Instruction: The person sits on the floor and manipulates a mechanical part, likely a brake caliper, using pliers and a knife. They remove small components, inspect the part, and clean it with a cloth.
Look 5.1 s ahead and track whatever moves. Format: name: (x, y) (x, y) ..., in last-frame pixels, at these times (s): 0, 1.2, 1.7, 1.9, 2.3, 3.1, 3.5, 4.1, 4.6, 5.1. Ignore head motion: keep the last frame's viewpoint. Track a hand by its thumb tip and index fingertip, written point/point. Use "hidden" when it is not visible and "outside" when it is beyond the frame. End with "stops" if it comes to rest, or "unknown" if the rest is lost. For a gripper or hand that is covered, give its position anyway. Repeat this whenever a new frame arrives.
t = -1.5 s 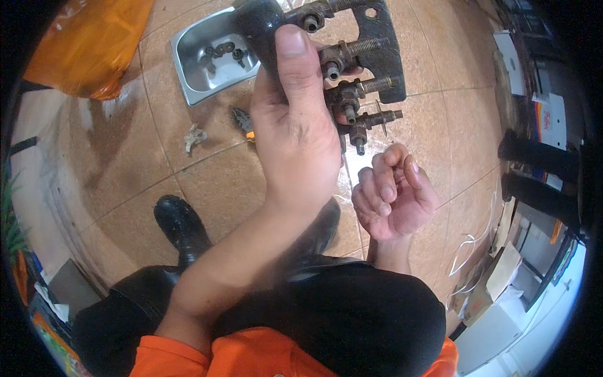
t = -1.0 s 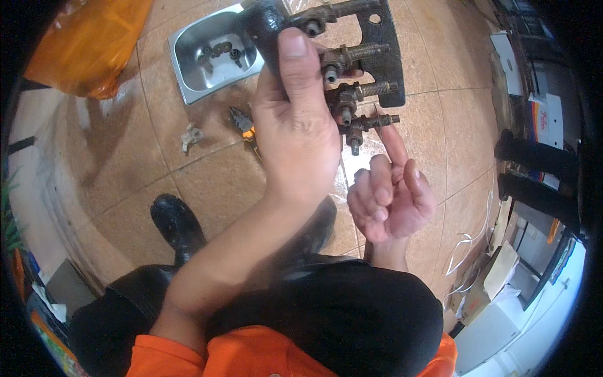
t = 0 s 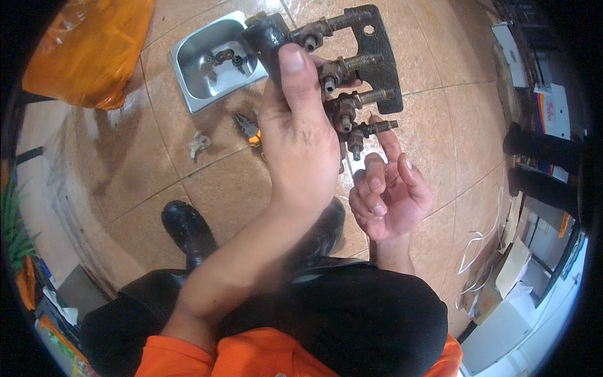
dark metal gas valve manifold: (334, 75) (314, 96) (119, 117) (130, 116) (229, 89) (317, 102) (318, 101) (283, 97) (287, 99) (306, 100)
rusty metal washer: hidden hidden hidden hidden (330, 84) (375, 114) (369, 112) (384, 122) (386, 115) (372, 113)
worn metal washer: (373, 127) (342, 147) (157, 108) (169, 113) (275, 116) (345, 154) (344, 151) (326, 137) (331, 142) (339, 144)
left hand: (281, 46)/(332, 61) (254, 79)/(319, 85) (77, 139)/(103, 109) (87, 130)/(115, 104) (156, 81)/(216, 67) (242, 93)/(307, 87) (247, 96)/(301, 83) (206, 86)/(271, 76) (221, 78)/(276, 73) (246, 72)/(298, 78)
right hand: (412, 155)/(377, 120) (329, 125)/(327, 109) (233, 60)/(235, 61) (248, 69)/(248, 66) (343, 98)/(350, 89) (389, 116)/(391, 111) (392, 113)/(384, 103) (396, 120)/(389, 95) (400, 115)/(395, 98) (371, 122)/(384, 117)

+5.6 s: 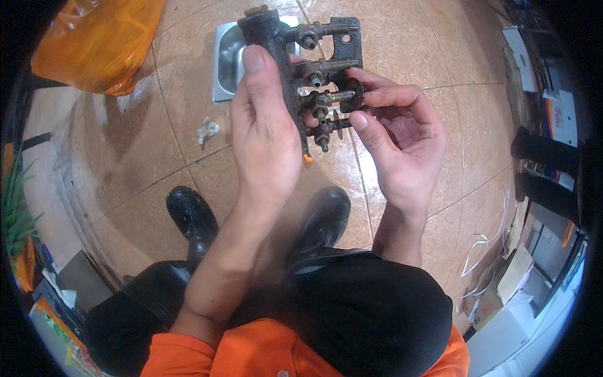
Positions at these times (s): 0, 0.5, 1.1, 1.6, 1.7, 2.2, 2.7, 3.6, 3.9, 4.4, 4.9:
dark metal gas valve manifold: (307, 81) (318, 83) (315, 89) (311, 90) (311, 91) (312, 87) (320, 92) (332, 98) (338, 100) (342, 103) (344, 107)
rusty metal washer: (352, 95) (354, 102) (354, 106) (359, 105) (358, 105) (358, 101) (361, 107) (360, 113) (367, 122) (375, 120) (374, 127)
worn metal washer: (337, 124) (342, 130) (343, 136) (346, 139) (345, 138) (349, 137) (355, 145) (358, 152) (361, 156) (364, 159) (364, 163)
left hand: (246, 52)/(303, 62) (261, 46)/(323, 73) (259, 52)/(324, 71) (254, 58)/(321, 67) (253, 57)/(320, 68) (249, 52)/(322, 57) (262, 55)/(326, 59) (282, 60)/(338, 69) (288, 58)/(342, 69) (297, 55)/(348, 69) (303, 59)/(351, 75)
right hand: (352, 117)/(369, 98) (357, 121)/(368, 104) (355, 127)/(360, 94) (351, 123)/(366, 96) (350, 123)/(364, 96) (384, 123)/(377, 81) (391, 124)/(375, 80) (387, 140)/(365, 85) (375, 148)/(368, 99) (407, 142)/(392, 102) (384, 150)/(377, 111)

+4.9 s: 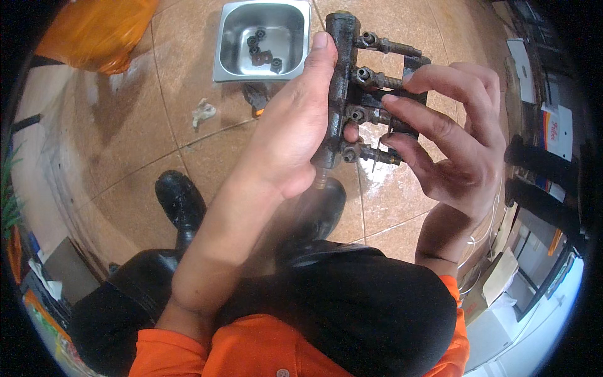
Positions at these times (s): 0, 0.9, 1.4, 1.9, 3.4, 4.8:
dark metal gas valve manifold: (360, 96) (359, 98) (357, 96) (358, 96) (352, 85) (365, 72)
rusty metal washer: (391, 120) (391, 121) (383, 120) (380, 121) (371, 110) (372, 104)
worn metal washer: (376, 156) (374, 154) (367, 149) (365, 149) (361, 136) (358, 131)
left hand: (322, 41)/(369, 65) (326, 38)/(371, 73) (326, 36)/(367, 76) (329, 35)/(365, 79) (319, 37)/(356, 71) (341, 48)/(359, 82)
right hand: (398, 144)/(397, 104) (397, 146)/(404, 100) (404, 141)/(394, 106) (397, 141)/(390, 117) (378, 123)/(383, 94) (370, 124)/(386, 106)

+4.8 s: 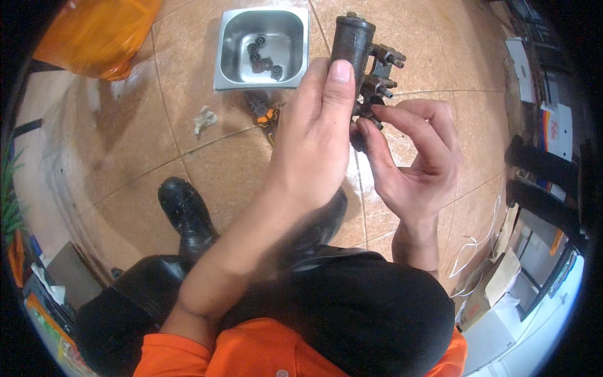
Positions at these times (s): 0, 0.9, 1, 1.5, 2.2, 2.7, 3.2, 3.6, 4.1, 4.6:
dark metal gas valve manifold: (364, 80) (376, 82) (375, 83) (356, 100) (357, 104) (357, 104) (362, 97) (357, 97) (356, 98) (353, 100)
rusty metal washer: (371, 111) (384, 108) (383, 108) (379, 123) (382, 127) (379, 125) (378, 122) stops
worn metal washer: (357, 139) (364, 147) (365, 148) (368, 152) (368, 155) (367, 155) (361, 147) (366, 145) stops
left hand: (339, 58)/(358, 90) (358, 74)/(368, 94) (357, 71)/(368, 93) (318, 57)/(359, 74) (327, 65)/(364, 83) (325, 63)/(362, 79) (337, 68)/(366, 89) (328, 65)/(363, 84) (326, 62)/(366, 78) (320, 63)/(360, 75)
right hand: (369, 131)/(385, 113) (394, 112)/(406, 106) (395, 111)/(406, 104) (389, 144)/(392, 114) (383, 150)/(390, 117) (386, 143)/(394, 118) (380, 133)/(386, 115) (386, 119)/(387, 110) (379, 133)/(381, 108) (377, 144)/(382, 104)

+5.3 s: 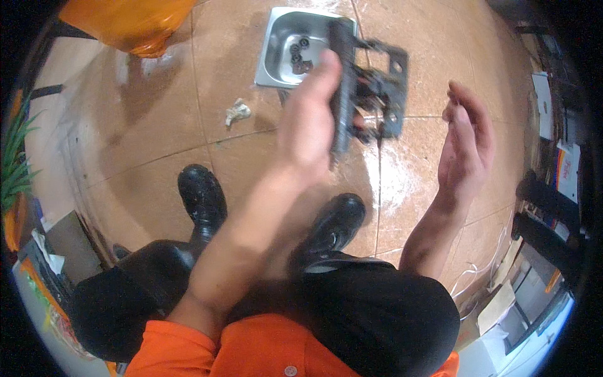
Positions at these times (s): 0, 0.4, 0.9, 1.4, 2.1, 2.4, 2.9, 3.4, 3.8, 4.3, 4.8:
dark metal gas valve manifold: (363, 90) (201, 47) (202, 57) (238, 61) (345, 102) (351, 113) (371, 115) (383, 119) (394, 125) (378, 126) (370, 136)
rusty metal washer: (374, 102) (224, 38) (217, 48) (260, 65) (366, 122) (371, 135) (387, 136) (393, 145) (393, 153) (387, 151) (377, 158)
rusty metal washer: hidden hidden hidden (340, 30) (392, 95) (396, 111) (409, 113) (445, 109) (434, 109) (426, 108) (418, 118)
worn metal washer: (369, 133) (236, 65) (232, 71) (262, 95) (355, 151) (360, 163) (372, 163) (377, 169) (374, 175) (372, 174) (364, 181)
left hand: (326, 54)/(359, 65) (155, 39)/(185, 23) (160, 47)/(186, 34) (198, 42)/(233, 35) (308, 56)/(348, 65) (320, 65)/(358, 82) (342, 68)/(373, 82) (361, 70)/(388, 95) (381, 84)/(397, 107) (360, 80)/(387, 102) (342, 93)/(376, 107)
right hand: (447, 109)/(447, 88) (307, 52)/(292, 39) (309, 63)/(309, 58) (355, 36)/(351, 22) (395, 100)/(395, 81) (394, 133)/(399, 95) (403, 130)/(415, 99) (433, 125)/(456, 99) (428, 126)/(448, 102) (421, 122)/(437, 100) (414, 127)/(426, 107)

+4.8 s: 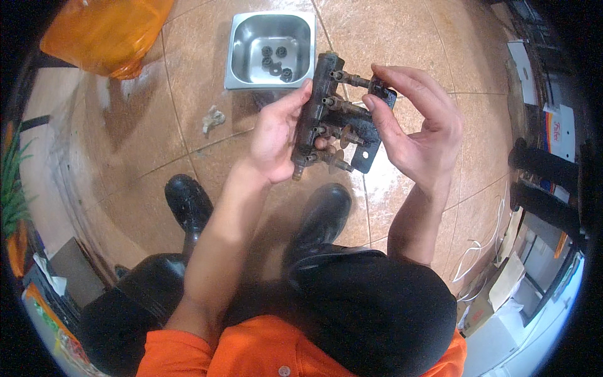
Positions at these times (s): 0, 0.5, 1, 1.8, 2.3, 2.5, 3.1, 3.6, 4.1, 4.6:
dark metal gas valve manifold: (335, 117) (336, 119) (340, 120) (341, 120) (344, 119) (339, 119) (347, 118) (354, 116) (348, 151) (351, 154)
rusty metal washer: (346, 137) (345, 140) (348, 141) (349, 142) (353, 142) (349, 139) (347, 135) (348, 125) (339, 167) (342, 174)
rusty metal washer: (376, 89) (374, 90) (376, 88) (379, 90) (384, 89) (376, 86) (368, 77) (372, 72) (349, 102) (348, 103)
worn metal washer: (336, 161) (335, 164) (338, 165) (340, 165) (345, 166) (341, 163) (340, 164) (337, 155) (336, 196) (340, 203)
left hand: (303, 81)/(337, 88) (305, 85)/(341, 89) (308, 88)/(339, 88) (311, 91)/(341, 92) (312, 88)/(343, 89) (307, 89)/(337, 88) (316, 92)/(348, 92) (316, 85)/(358, 102) (342, 112)/(357, 62) (322, 122)/(353, 85)
right hand: (374, 99)/(382, 76) (377, 104)/(383, 83) (374, 97)/(388, 76) (385, 109)/(385, 72) (381, 100)/(389, 73) (376, 93)/(383, 73) (408, 134)/(370, 70) (392, 121)/(369, 81) (381, 152)/(350, 104) (384, 156)/(353, 102)

